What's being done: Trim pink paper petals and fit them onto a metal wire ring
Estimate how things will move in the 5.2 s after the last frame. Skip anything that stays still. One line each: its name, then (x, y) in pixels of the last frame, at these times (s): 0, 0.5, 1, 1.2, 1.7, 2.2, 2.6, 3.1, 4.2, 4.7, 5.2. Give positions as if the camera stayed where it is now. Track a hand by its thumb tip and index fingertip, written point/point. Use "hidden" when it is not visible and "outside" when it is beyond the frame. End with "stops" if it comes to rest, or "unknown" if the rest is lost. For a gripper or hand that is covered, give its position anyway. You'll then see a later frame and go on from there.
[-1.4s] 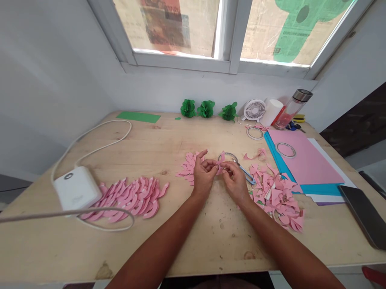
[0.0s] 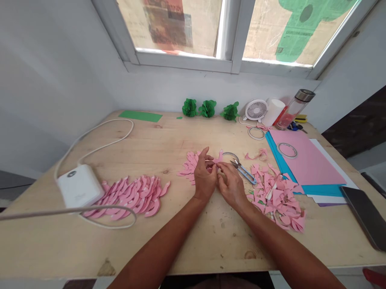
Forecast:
pink curved paper petal piece: (218, 160) (218, 160) (215, 159) (215, 159) (215, 158) (215, 158) (223, 160) (230, 160) (232, 157) (231, 157) (225, 154)
left hand: (215, 167)/(209, 149) (214, 166)/(208, 148) (214, 167)/(209, 150) (214, 166)/(209, 149) (214, 166)/(208, 149) (213, 166)/(208, 149) (221, 169)/(215, 151) (222, 168)/(213, 150) (225, 170)/(228, 166) (225, 169)/(225, 161) (224, 167)/(219, 155)
right hand: (221, 177)/(215, 164) (219, 178)/(215, 164) (220, 178)/(215, 164) (219, 178)/(215, 163) (220, 178)/(214, 163) (222, 175)/(218, 162) (225, 169)/(223, 167) (230, 164)/(231, 166) (232, 166)/(229, 162) (230, 167)/(228, 169) (226, 168)/(223, 170)

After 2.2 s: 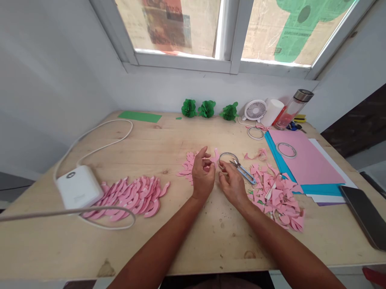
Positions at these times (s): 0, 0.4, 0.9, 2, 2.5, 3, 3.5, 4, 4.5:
pink curved paper petal piece: (215, 158) (222, 160) (230, 160) (231, 157) (230, 157) (224, 154) (229, 154) stops
left hand: (213, 166)/(207, 149) (220, 169)/(214, 152) (221, 168)/(212, 150) (225, 170)/(227, 166) (225, 169)/(224, 161) (223, 167)/(218, 156) (224, 167)/(224, 169) stops
right hand: (221, 175)/(217, 162) (225, 169)/(222, 167) (230, 165)/(230, 166) (231, 166)/(228, 162) (229, 167)/(227, 169) (225, 168)/(222, 170) (229, 165)/(228, 166) stops

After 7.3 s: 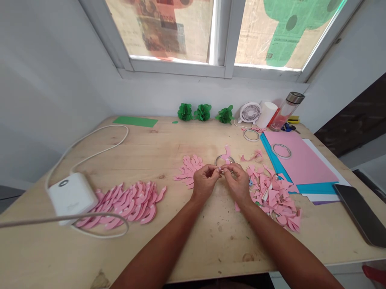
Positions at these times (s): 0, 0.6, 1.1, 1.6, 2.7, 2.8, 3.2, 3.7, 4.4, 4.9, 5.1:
pink curved paper petal piece: (226, 157) (224, 158) (228, 159) (224, 158) (214, 167) (214, 167) (213, 169) (216, 171) stops
left hand: (220, 171)/(220, 172) (218, 169)/(219, 171) (221, 170)/(222, 172) (221, 169)/(221, 171) (215, 168)/(213, 157) (215, 167)/(214, 158) (217, 166)/(214, 162) (219, 168)/(216, 163) stops
right hand: (226, 170)/(222, 171) (230, 166)/(229, 164) (226, 167)/(225, 168) (227, 167)/(224, 172) (224, 169)/(223, 178) (225, 169)/(226, 179) (231, 165)/(228, 169) (238, 166)/(235, 164) stops

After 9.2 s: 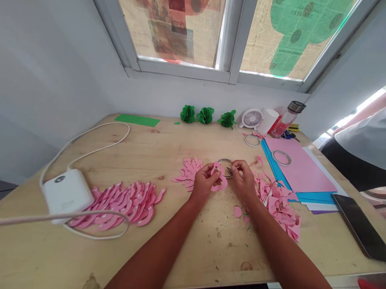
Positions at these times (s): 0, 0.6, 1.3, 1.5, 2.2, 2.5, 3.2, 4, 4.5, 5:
pink curved paper petal piece: (219, 177) (222, 179) (221, 180) (221, 181) (222, 183) (223, 184) stops
left hand: (223, 173)/(220, 168) (227, 176)/(221, 168) (224, 173)/(222, 173) stops
right hand: (234, 168)/(233, 169) (225, 172)/(225, 173) (226, 172)/(225, 174) stops

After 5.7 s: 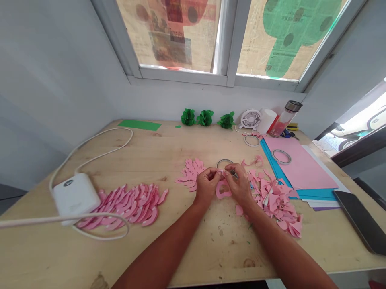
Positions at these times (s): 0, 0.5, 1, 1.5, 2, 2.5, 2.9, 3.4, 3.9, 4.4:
pink curved paper petal piece: (222, 185) (223, 185) (224, 183) (222, 181) (219, 178) (225, 171) (218, 171) stops
left hand: (223, 174)/(222, 174) (223, 173)/(224, 175) (225, 174)/(224, 175) (219, 169)/(218, 172) (215, 167)/(214, 169) (227, 175)/(223, 165) (223, 174)/(221, 168) stops
right hand: (227, 174)/(226, 172) (228, 173)/(227, 175) (227, 174)/(226, 175) (226, 173)/(224, 174) (223, 177)/(222, 181) (229, 172)/(228, 175) (239, 167)/(235, 167) (238, 169)/(234, 167) stops

